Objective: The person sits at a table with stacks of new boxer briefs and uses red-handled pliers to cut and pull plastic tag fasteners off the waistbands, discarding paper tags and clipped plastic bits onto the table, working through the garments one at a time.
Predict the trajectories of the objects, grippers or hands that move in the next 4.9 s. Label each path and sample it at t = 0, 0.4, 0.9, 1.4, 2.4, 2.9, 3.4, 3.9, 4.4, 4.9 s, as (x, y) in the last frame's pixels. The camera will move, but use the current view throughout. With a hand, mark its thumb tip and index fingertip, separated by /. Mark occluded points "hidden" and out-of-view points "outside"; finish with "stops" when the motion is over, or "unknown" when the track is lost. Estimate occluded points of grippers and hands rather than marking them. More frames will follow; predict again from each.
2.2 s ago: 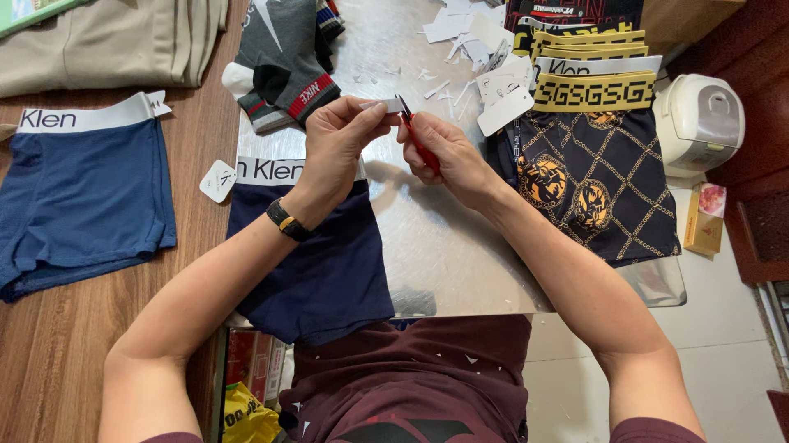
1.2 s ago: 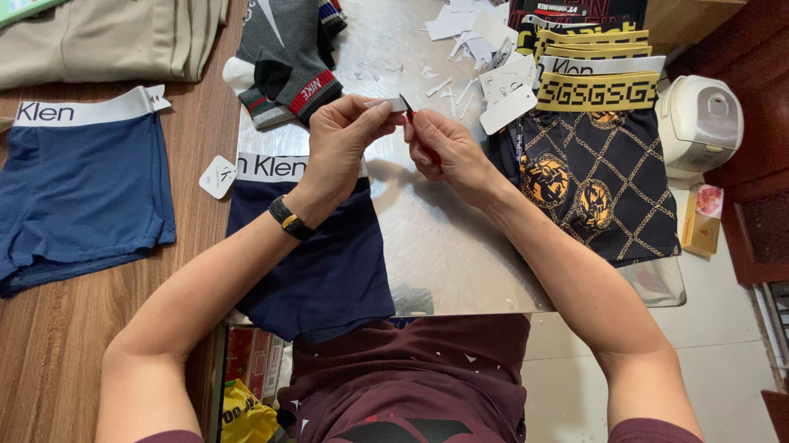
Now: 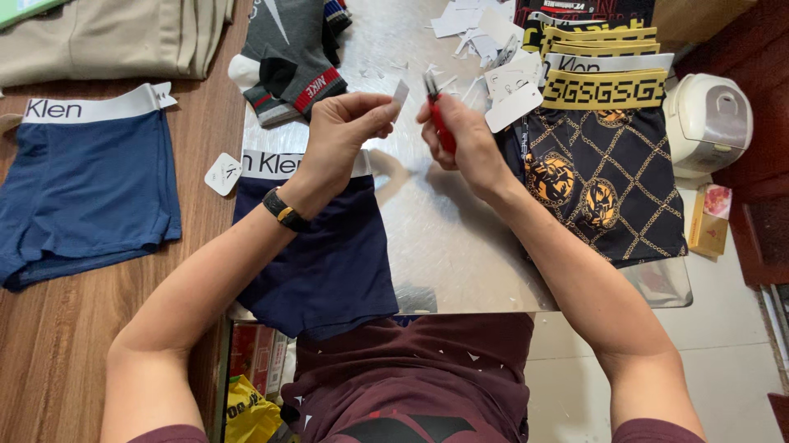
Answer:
red-handled snips: (439, 117) (414, 126) (415, 125) (415, 125) (424, 130) (424, 131) (419, 121) (416, 120) (421, 120) (427, 128)
small trimmed white paper label: (399, 95) (386, 82) (392, 83) (392, 85) (402, 104) (402, 104) (395, 89) (394, 88) (392, 91) (396, 101)
left hand: (390, 108)/(397, 106) (377, 95)/(386, 90) (381, 98)/(393, 94) (381, 96)/(392, 94) (388, 106)/(398, 111) (388, 106)/(398, 110) (383, 100)/(394, 100) (383, 101)/(395, 101) (381, 100)/(393, 102) (385, 105)/(392, 110)
right hand: (450, 96)/(424, 121) (421, 118)/(405, 140) (420, 118)/(407, 143) (420, 118)/(409, 145) (429, 121)/(420, 150) (426, 122)/(419, 150) (426, 111)/(409, 137) (421, 114)/(408, 137) (425, 112)/(414, 139) (426, 114)/(416, 145)

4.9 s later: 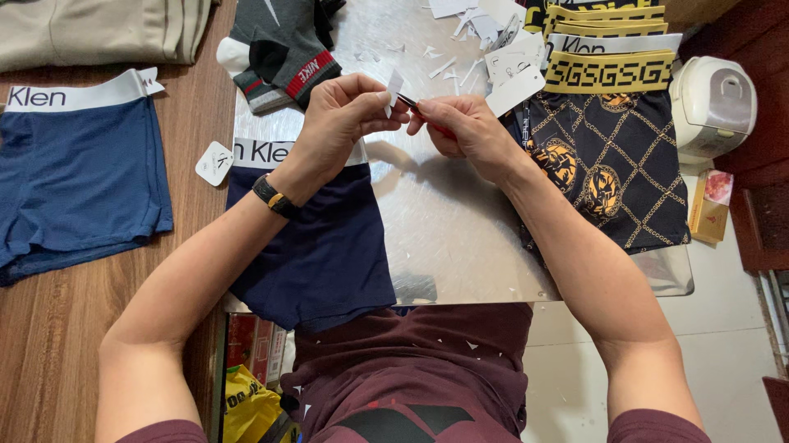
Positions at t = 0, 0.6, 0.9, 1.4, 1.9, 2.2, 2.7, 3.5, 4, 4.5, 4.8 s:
red-handled snips: (427, 116) (427, 116) (432, 121) (422, 101) (416, 101) (417, 103) (424, 116) (424, 118) (424, 118) (439, 109) (442, 115)
small trimmed white paper label: (394, 87) (397, 92) (398, 92) (390, 78) (394, 82) (395, 83) (387, 94) (390, 100) (391, 100) (363, 70) (357, 107)
left hand: (384, 91)/(391, 98) (385, 94)/(393, 102) (387, 95)/(395, 101) (380, 84)/(390, 88) (385, 91)/(396, 92) (385, 91)/(396, 93) (379, 96)/(376, 106) (381, 102)/(380, 109) (382, 101)/(381, 109) (356, 69)/(362, 74) (353, 117)/(354, 121)
right hand: (427, 102)/(416, 134) (427, 105)/(419, 136) (429, 103)/(422, 138) (432, 93)/(413, 124) (427, 95)/(410, 125) (425, 95)/(410, 126) (424, 101)/(414, 136) (424, 104)/(416, 139) (424, 106)/(417, 139) (424, 112)/(438, 101) (404, 167)/(389, 142)

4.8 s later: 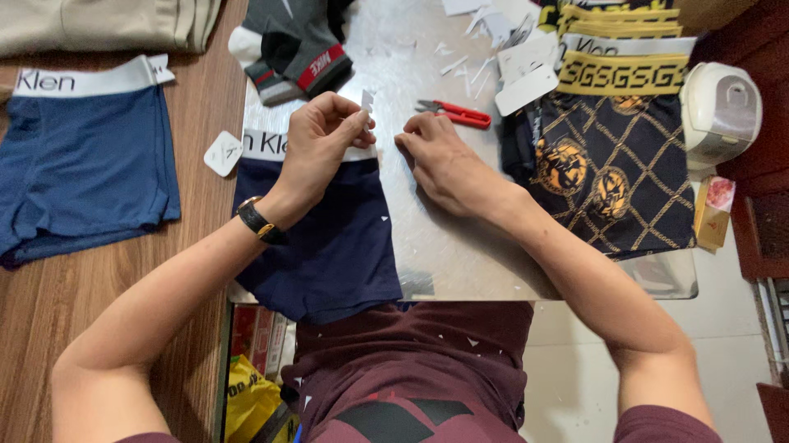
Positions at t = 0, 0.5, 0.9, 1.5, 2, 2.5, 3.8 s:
small trimmed white paper label: (367, 102) (367, 115) (356, 105) (367, 115) (373, 116) (380, 138) (372, 140)
left hand: (363, 112)/(364, 117) (368, 121)/(369, 126) (356, 115)/(358, 115) (367, 127)/(360, 124) (368, 126)/(363, 119) (368, 131)/(364, 117) (370, 159)/(352, 123)
right hand: (413, 164)/(399, 138) (424, 272)/(421, 264) (452, 249)/(444, 251) (384, 95)/(381, 103) (385, 110)/(379, 103) (389, 123)/(381, 119) (370, 145)/(375, 131)

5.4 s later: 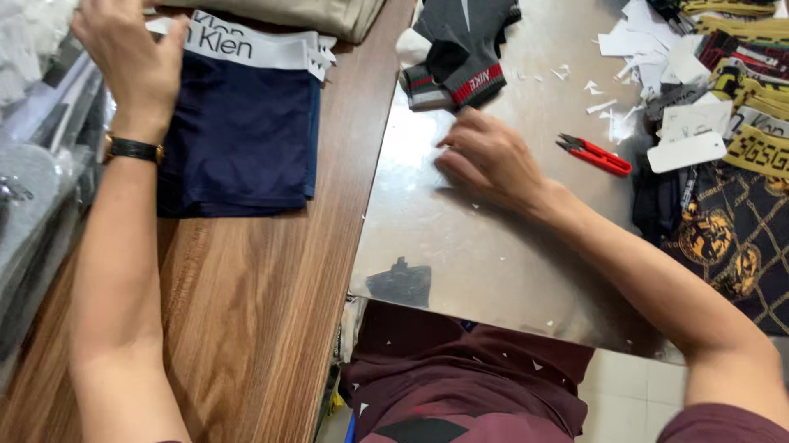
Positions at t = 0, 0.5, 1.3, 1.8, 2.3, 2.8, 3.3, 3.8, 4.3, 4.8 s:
red-handled snips: (594, 154) (594, 154) (594, 154) (594, 154) (594, 154) (594, 154) (617, 202) (714, 248) stops
navy boxer briefs with white waistband: (237, 119) (260, 138) stops
black and gold patterned boxer briefs: (737, 228) (737, 228) (710, 250) (711, 255) outside (442, 242) stops
bunch of thin white paper clippings: (610, 111) (610, 111) (610, 111) (610, 111) (610, 111) (610, 111) (610, 111) (626, 123) (627, 122) (625, 111)
left hand: (185, 23)/(160, 11) (418, 102)/(414, 79) (696, 162)/(709, 143) (731, 186)/(739, 182) (718, 301)/(773, 243) (419, 144)/(418, 128) (554, 125)/(543, 62) (618, 112)/(620, 63) (613, 117)/(627, 79) (596, 111)/(610, 88)
right hand: (436, 153)/(437, 139) outside outside outside outside (537, 176)/(536, 174) (605, 215)/(612, 194) (692, 262)/(702, 235) stops

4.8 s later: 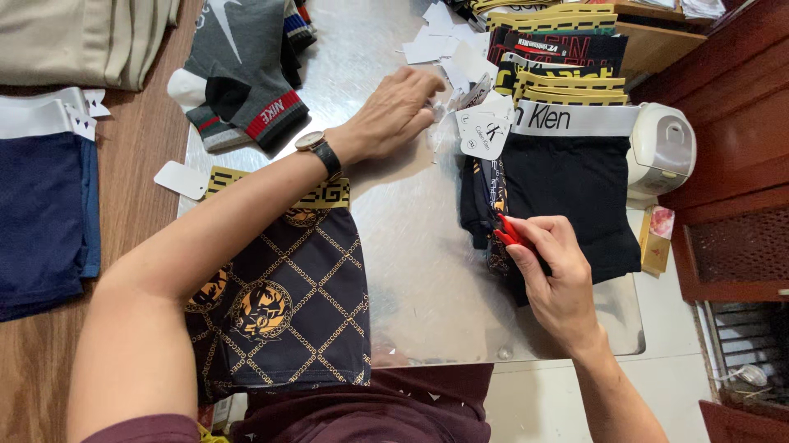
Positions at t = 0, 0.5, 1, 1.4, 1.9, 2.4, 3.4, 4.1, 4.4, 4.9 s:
red-handled snips: (509, 234) (505, 225) (500, 222) (502, 224) (504, 224) (504, 224) (505, 229) (503, 233) (506, 235) (529, 276)
bunch of thin white paper clippings: (443, 111) (448, 110) (447, 105) (450, 118) (450, 118) (445, 132) (422, 126) (422, 126) (432, 131) (443, 169)
left hand: (424, 113)/(434, 89) (437, 120)/(450, 95) (438, 109)/(443, 83) (449, 98)/(452, 78) (442, 105)/(459, 74) (448, 120)/(463, 98) (397, 84)/(403, 48) (378, 129)/(396, 88) (413, 127)/(430, 88) (431, 183)/(441, 138)
right hand: (510, 243)/(512, 217) (509, 239)/(513, 213) (508, 237)/(512, 211) (507, 238)/(511, 212) (507, 239)/(513, 213) (511, 238)/(515, 213) (509, 243)/(511, 216) (506, 247)/(508, 222) (506, 248)/(508, 223) (524, 283)/(527, 256)

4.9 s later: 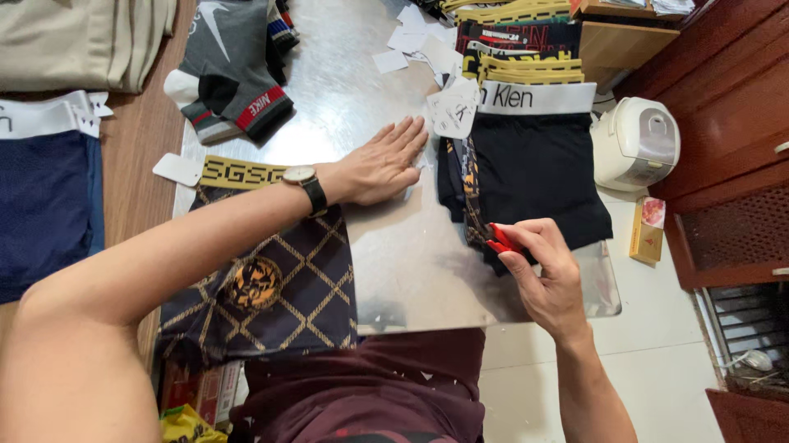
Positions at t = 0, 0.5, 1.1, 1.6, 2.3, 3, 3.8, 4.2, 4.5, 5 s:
red-handled snips: (502, 240) (609, 293) (468, 253) (387, 191) stops
bunch of thin white paper clippings: (425, 158) (502, 320) hidden hidden hidden hidden hidden hidden hidden hidden
square white paper piece: hidden hidden hidden hidden hidden hidden (431, 10) (332, 181) (333, 199) (328, 211)
left hand: (414, 169)/(422, 129) (496, 347)/(502, 291) (268, 212)/(274, 180) (258, 204)/(265, 167) (257, 219)/(268, 171) (258, 219)/(268, 170) (259, 217)/(266, 167) (317, 210)/(311, 158) (329, 195)/(327, 187) (328, 196)/(332, 190)
right hand: (500, 250)/(502, 226) (606, 303)/(608, 279) (467, 264)/(467, 242) (381, 160)/(394, 140) (417, 62)/(427, 57) (417, 37)/(420, 27) outside (350, 166)/(343, 170) (368, 159)/(363, 158) (410, 148)/(410, 115)

